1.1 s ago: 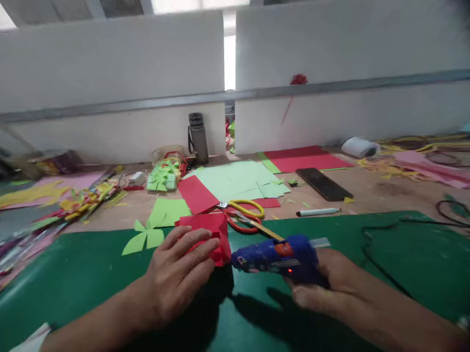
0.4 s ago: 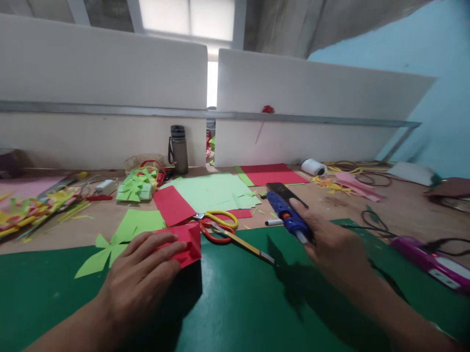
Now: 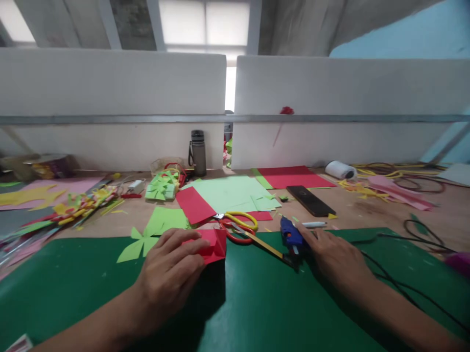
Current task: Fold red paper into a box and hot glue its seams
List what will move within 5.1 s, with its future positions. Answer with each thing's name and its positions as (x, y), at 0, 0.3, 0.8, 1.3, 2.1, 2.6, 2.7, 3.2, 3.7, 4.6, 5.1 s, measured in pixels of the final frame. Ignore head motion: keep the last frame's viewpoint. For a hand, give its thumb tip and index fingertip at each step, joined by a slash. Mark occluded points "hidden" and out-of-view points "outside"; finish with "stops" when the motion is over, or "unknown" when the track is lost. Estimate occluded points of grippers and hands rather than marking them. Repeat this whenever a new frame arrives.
folded red paper: (209, 244) (208, 245) (209, 248) (208, 248) (207, 247) (204, 244) (203, 245) (203, 240) stops
left hand: (201, 259)/(206, 266) (200, 262)/(204, 269) (204, 266)/(206, 275) (205, 267)/(209, 275) (205, 259)/(209, 262) (203, 256)/(208, 265) (202, 256)/(209, 263) (197, 250)/(205, 255) (201, 254)/(206, 258) (202, 255)/(204, 261) (203, 256)/(213, 259)
right hand: (325, 242)/(298, 224) (270, 252)/(263, 238) (225, 264)/(222, 263) (222, 263)/(220, 269) (219, 263)/(217, 272) (211, 261)/(211, 268) (211, 259)/(211, 269) (213, 253)/(210, 233) (217, 250)/(213, 225) (218, 250)/(210, 225) (214, 249)/(205, 228)

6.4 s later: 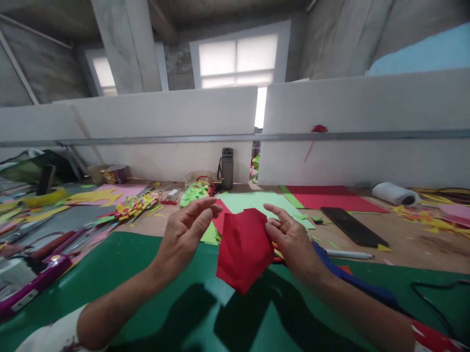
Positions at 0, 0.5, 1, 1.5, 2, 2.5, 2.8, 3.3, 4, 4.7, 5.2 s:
folded red paper: (244, 250) (251, 271) (248, 282) (238, 268) (242, 274) (236, 270) (236, 273) (233, 277) (237, 279) (240, 279) (241, 277)
left hand: (213, 211)/(219, 201) (233, 252)/(235, 236) (241, 278)/(249, 265) (233, 257)/(235, 250) (244, 274)/(250, 261) (240, 259)/(234, 260) (241, 263)/(231, 262) (243, 258)/(235, 265) (243, 273)/(238, 275) (245, 276)/(251, 277) (248, 275)/(249, 271)
right hand: (262, 222)/(261, 207) (254, 229)/(251, 217) (248, 239)/(246, 232) (246, 252)/(252, 259) (247, 251)/(244, 257) (249, 246)/(241, 247) (244, 261)/(236, 249) (240, 281)/(230, 258) (245, 286)/(237, 276) (250, 314)/(249, 270) (255, 341)/(249, 269)

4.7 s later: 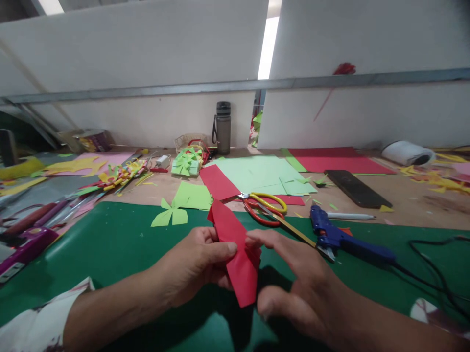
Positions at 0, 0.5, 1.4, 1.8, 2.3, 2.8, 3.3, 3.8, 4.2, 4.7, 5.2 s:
folded red paper: (238, 252) (239, 250) (239, 242) (245, 241) (246, 244) (245, 247) (248, 254) (246, 253) (249, 255) (244, 249) (244, 249)
left hand: (244, 249)/(250, 247) (247, 247)/(249, 240) (244, 238)/(250, 235) (248, 233)/(250, 232) (225, 232)/(239, 223) (234, 243)/(250, 241) (234, 247)/(255, 244) (231, 244)/(247, 249) (236, 250)/(255, 250) (238, 250)/(241, 260) (234, 250)/(239, 261)
right hand: (249, 293)/(248, 244) (255, 323)/(249, 241) (255, 289)/(245, 232) (268, 252)/(252, 242) (273, 254)/(256, 252) (274, 258)/(251, 249) (273, 253)/(251, 248) (268, 256)/(252, 258) (265, 253)/(253, 260) (261, 259)/(249, 260) (265, 264)/(250, 264)

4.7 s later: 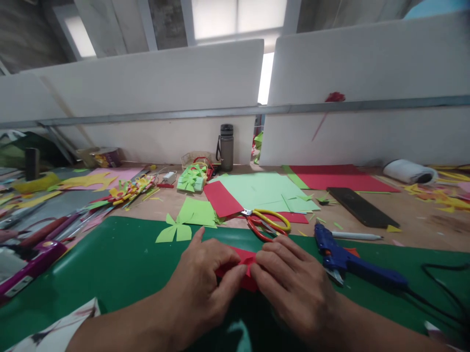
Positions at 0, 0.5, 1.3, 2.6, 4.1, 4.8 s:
folded red paper: (247, 267) (247, 267) (247, 268) (251, 271) (241, 269) (243, 278)
left hand: (241, 268)/(245, 279) (237, 268)/(242, 280) (233, 268)/(237, 285) (243, 285)/(256, 281) (238, 270)/(240, 264) (234, 268)/(245, 273)
right hand: (264, 277)/(252, 279) (267, 282)/(254, 283) (267, 272)/(255, 269) (269, 278)/(258, 283) (256, 265)/(256, 266) (251, 273)/(249, 266)

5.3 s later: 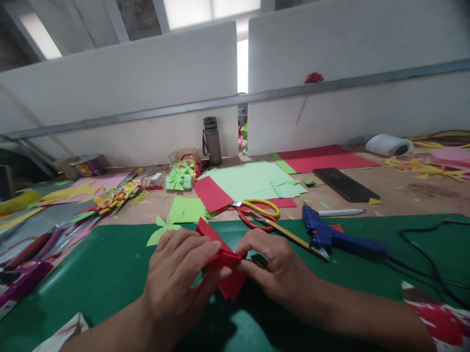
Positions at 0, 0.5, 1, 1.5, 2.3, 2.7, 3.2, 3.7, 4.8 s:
folded red paper: (228, 261) (231, 256) (230, 253) (227, 250) (234, 257) (232, 254) (232, 256) (232, 261) (233, 265)
left hand: (225, 260)/(222, 249) (227, 269)/(235, 265) (224, 268)/(233, 268) (223, 266)/(230, 269) (231, 270)/(237, 276) (232, 266)/(241, 274) (226, 261)/(233, 271) (228, 267)/(231, 277) (223, 258)/(226, 249)
right hand: (239, 260)/(239, 264) (247, 256)/(243, 256) (243, 260)/(239, 261) (247, 263)/(233, 272) (254, 261)/(256, 274) (252, 264)/(254, 279) (250, 267)/(251, 280) (245, 266)/(249, 285) (238, 258)/(241, 268)

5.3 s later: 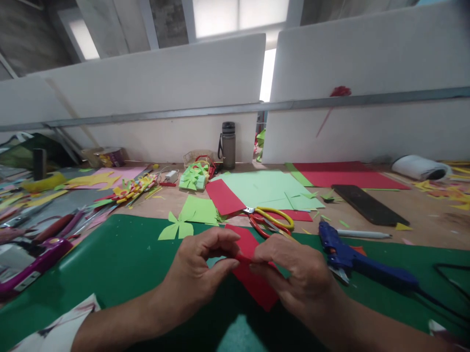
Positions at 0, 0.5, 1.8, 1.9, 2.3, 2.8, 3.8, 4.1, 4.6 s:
folded red paper: (250, 267) (248, 265) (247, 269) (247, 268) (244, 259) (247, 253) stops
left hand: (236, 262)/(240, 244) (237, 263)/(241, 246) (232, 255)/(246, 262) (232, 256)/(244, 263) (234, 257)/(244, 267) (232, 256)/(237, 240) (233, 257)/(242, 260) (231, 254)/(238, 253) (235, 257)/(236, 259)
right hand: (257, 258)/(255, 272) (256, 259)/(252, 275) (254, 265)/(243, 262) (256, 266)/(244, 265) (260, 278)/(241, 268) (268, 265)/(247, 263) (256, 262)/(255, 273) (259, 259)/(254, 272) (257, 256)/(252, 267)

